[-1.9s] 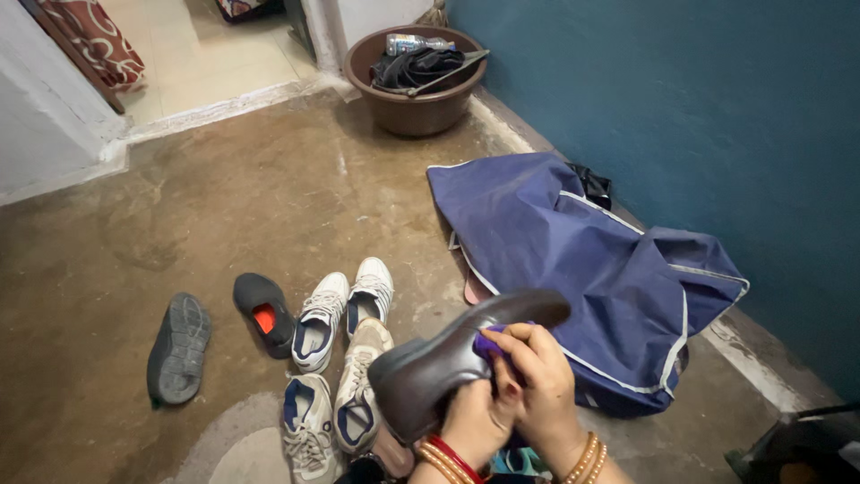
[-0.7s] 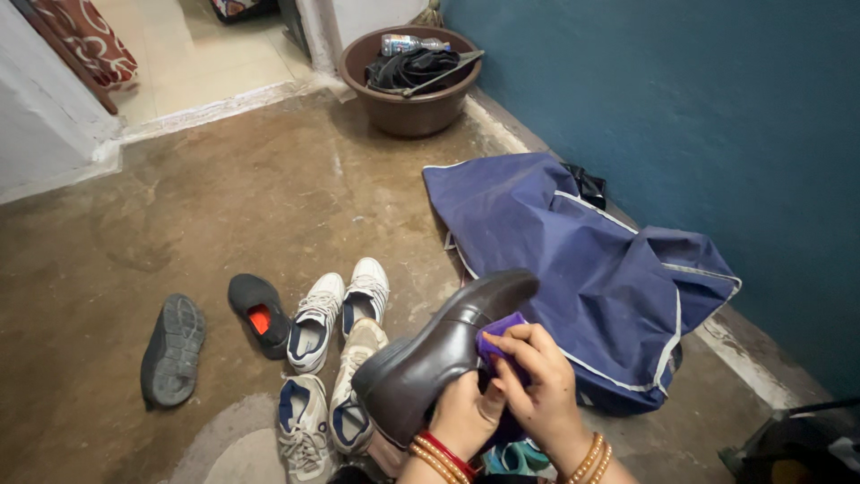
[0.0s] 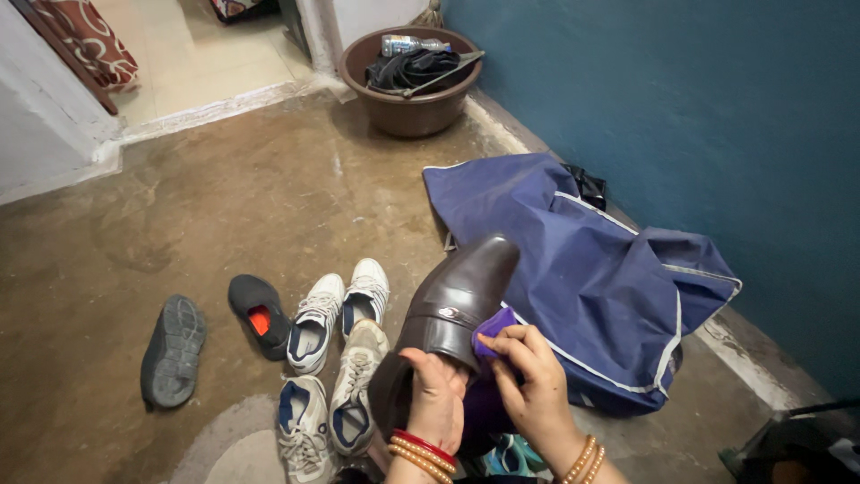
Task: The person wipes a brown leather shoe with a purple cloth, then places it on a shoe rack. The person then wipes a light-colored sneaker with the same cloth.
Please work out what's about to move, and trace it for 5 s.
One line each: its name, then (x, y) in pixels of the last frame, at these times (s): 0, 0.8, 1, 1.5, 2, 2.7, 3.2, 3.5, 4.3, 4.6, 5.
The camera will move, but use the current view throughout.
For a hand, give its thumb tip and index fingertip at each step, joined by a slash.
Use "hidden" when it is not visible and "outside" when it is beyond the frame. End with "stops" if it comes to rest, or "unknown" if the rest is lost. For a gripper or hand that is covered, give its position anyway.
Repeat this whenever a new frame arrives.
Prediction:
brown leather shoe: (450, 316) (454, 317) (473, 335) (450, 317) (467, 337) (448, 328) (442, 317) (463, 334) (458, 334) (445, 314) (453, 330)
purple cloth: (492, 344) (488, 357) (496, 345) (488, 383) (503, 372) (495, 380) (486, 387) (501, 357) (496, 355) (485, 389) (487, 366)
left hand: (406, 347)/(459, 343) (399, 345)/(460, 328) (444, 362)/(489, 349) (404, 347)/(457, 327) (458, 359)/(487, 356) (448, 362)/(485, 355) (415, 359)/(464, 330) (484, 384)/(502, 380) (484, 371)/(505, 388) (401, 346)/(445, 361) (442, 361)/(477, 347)

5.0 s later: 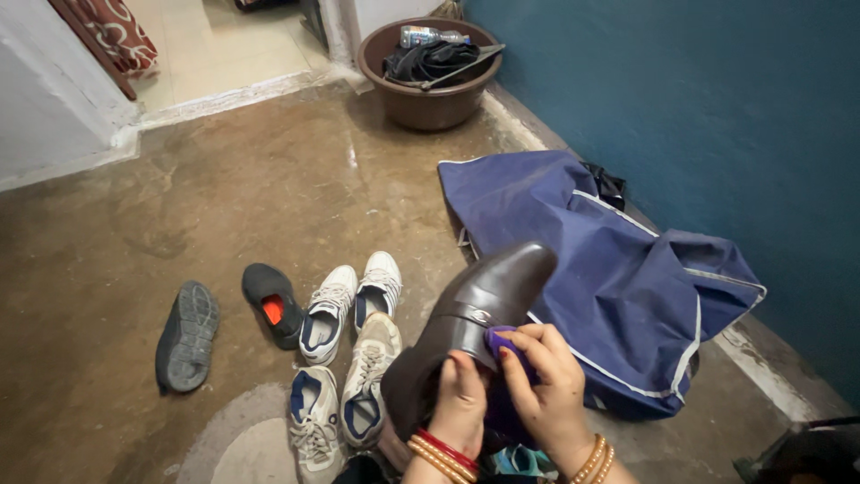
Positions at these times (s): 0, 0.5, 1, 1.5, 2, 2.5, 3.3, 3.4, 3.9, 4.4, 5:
brown leather shoe: (465, 323) (470, 313) (459, 298) (466, 301) (460, 302) (464, 304) (485, 335) (477, 338) (472, 360) (475, 342) (483, 343)
purple cloth: (500, 360) (500, 368) (487, 396) (493, 374) (491, 359) (493, 356) (542, 321) (541, 324) (548, 313) (543, 322) (564, 314)
left hand: (453, 353)/(488, 341) (444, 347)/(481, 325) (385, 339)/(448, 315) (391, 335)/(449, 322) (379, 338)/(444, 330) (383, 343)/(447, 322) (469, 364)/(495, 346) (484, 358)/(491, 378) (537, 407)/(526, 383) (507, 377)/(501, 386) (487, 371)/(511, 372)
right hand: (504, 350)/(502, 332) (505, 350)/(503, 332) (494, 364)/(498, 349) (491, 368)/(491, 355) (492, 372)/(482, 357) (501, 373)/(489, 357) (538, 334)/(535, 317) (531, 337)/(530, 320) (549, 340)/(533, 321) (541, 349)/(526, 329) (553, 339)/(546, 311)

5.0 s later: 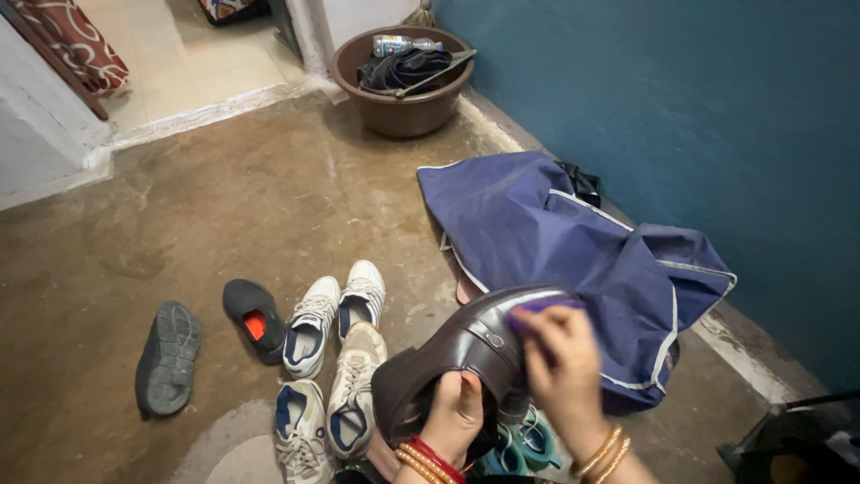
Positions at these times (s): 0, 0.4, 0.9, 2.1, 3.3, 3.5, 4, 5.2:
brown leather shoe: (462, 347) (475, 351) (481, 346) (466, 333) (443, 319) (457, 326) (440, 321) (441, 317)
purple cloth: (537, 312) (524, 398) (532, 393) (507, 335) (487, 384) (504, 386) (483, 388) (504, 432)
left hand: (467, 375)/(493, 374) (428, 358)/(461, 338) (498, 378)/(492, 353) (439, 344)/(455, 338) (406, 336)/(431, 324) (426, 339)/(448, 326) (401, 337)/(422, 329) (397, 332)/(427, 320)
right hand: (529, 338)/(520, 310) (562, 307)/(568, 289) (531, 319)/(541, 313) (510, 360)/(498, 315) (477, 381)/(493, 382) (493, 353)/(502, 351) (472, 378)/(476, 365) (480, 374)/(478, 379)

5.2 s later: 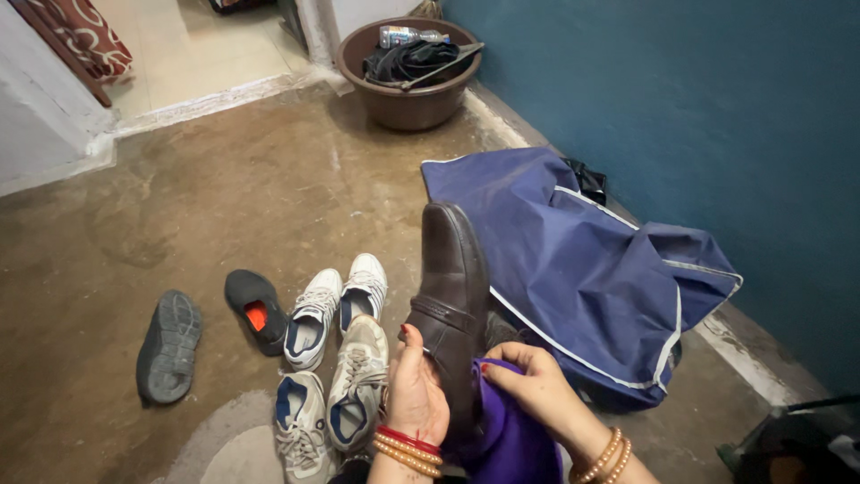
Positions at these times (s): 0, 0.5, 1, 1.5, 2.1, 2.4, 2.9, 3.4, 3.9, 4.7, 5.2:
brown leather shoe: (447, 312) (453, 314) (436, 309) (441, 313) (435, 310) (459, 319) (391, 307) (413, 306) (391, 297) (344, 287) (404, 301)
purple cloth: (508, 428) (495, 392) (485, 401) (489, 402) (483, 407) (499, 389) (478, 414) (480, 405) (515, 416) (487, 373) (384, 391)
left hand: (404, 325)/(433, 314) (409, 331)/(435, 321) (391, 328)/(423, 313) (402, 332)/(428, 318) (389, 327)/(417, 310) (418, 332)/(444, 325) (338, 323)/(372, 298) (367, 331)/(380, 318) (351, 320)/(375, 301) (324, 326)/(345, 305) (411, 328)/(419, 308)
right hand: (484, 369)/(482, 375) (487, 353)/(501, 354) (471, 377)/(479, 365) (467, 388)/(487, 377) (471, 394)/(479, 380) (490, 355)/(499, 347) (464, 393)/(472, 381) (471, 362)/(479, 355) (504, 356)/(513, 339) (494, 329)/(497, 310) (430, 384)/(428, 362)

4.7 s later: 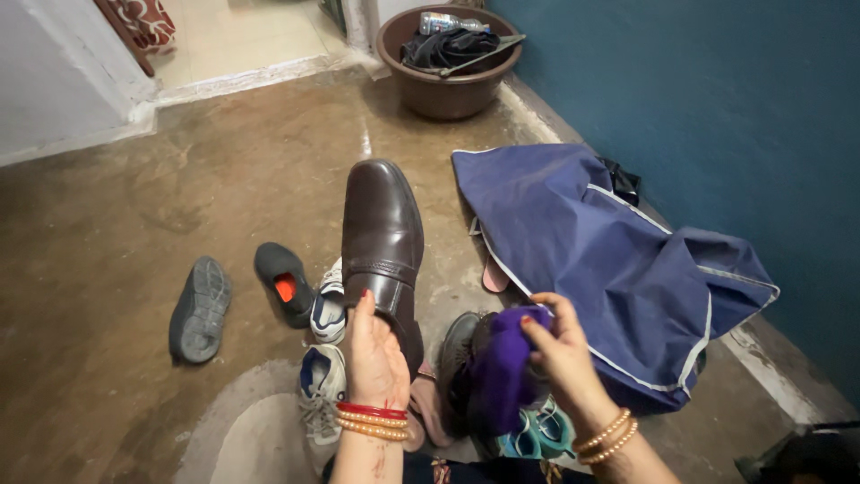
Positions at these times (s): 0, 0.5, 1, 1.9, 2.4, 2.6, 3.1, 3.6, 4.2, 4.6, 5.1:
brown leather shoe: (382, 266) (442, 284) (449, 288) (479, 268) (460, 264) (460, 266) (448, 271) (455, 277) (470, 306) (472, 309) (494, 321)
purple cloth: (508, 366) (403, 373) stops
brown leather shoe: (470, 383) (470, 383) (470, 383) (470, 383) (491, 394) (491, 393) (491, 376) (626, 318) (671, 477) hidden outside
left hand: (362, 302)/(380, 284) (448, 311)/(455, 293) (485, 320)/(488, 302) (492, 354)/(467, 319) (473, 354)/(447, 312) (472, 358)/(447, 315) (463, 362)/(436, 315) (463, 381)/(443, 332) (487, 415)/(467, 371) (484, 424)/(462, 373) (505, 438)/(482, 374)
right hand: (526, 321)/(530, 303) (453, 370)/(451, 349) (469, 360)/(472, 318) (560, 308)/(529, 300) (509, 402)/(502, 424) (509, 400)/(489, 418) (491, 416)/(485, 404) (549, 373)/(560, 333) (559, 425)/(581, 375) (565, 442)/(579, 386) (586, 440)/(604, 383)

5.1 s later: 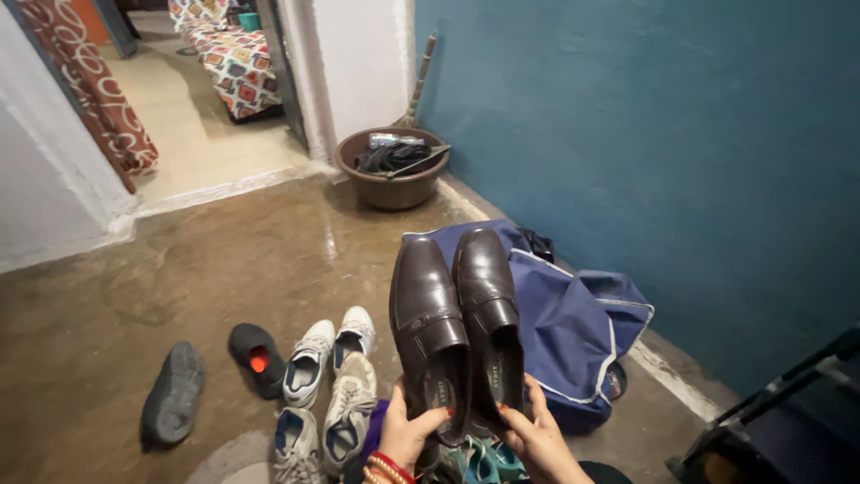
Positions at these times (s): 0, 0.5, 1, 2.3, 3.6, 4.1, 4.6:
brown leather shoe: (429, 331) (487, 333) (593, 352) outside outside outside outside
brown leather shoe: (489, 320) (551, 328) (665, 362) outside outside outside outside
left hand: (444, 411)/(425, 373) (502, 420)/(479, 371) (598, 442)/(575, 383) outside outside outside outside
right hand: (503, 409)/(515, 371) (562, 425)/(578, 387) (656, 470)/(679, 433) outside unknown

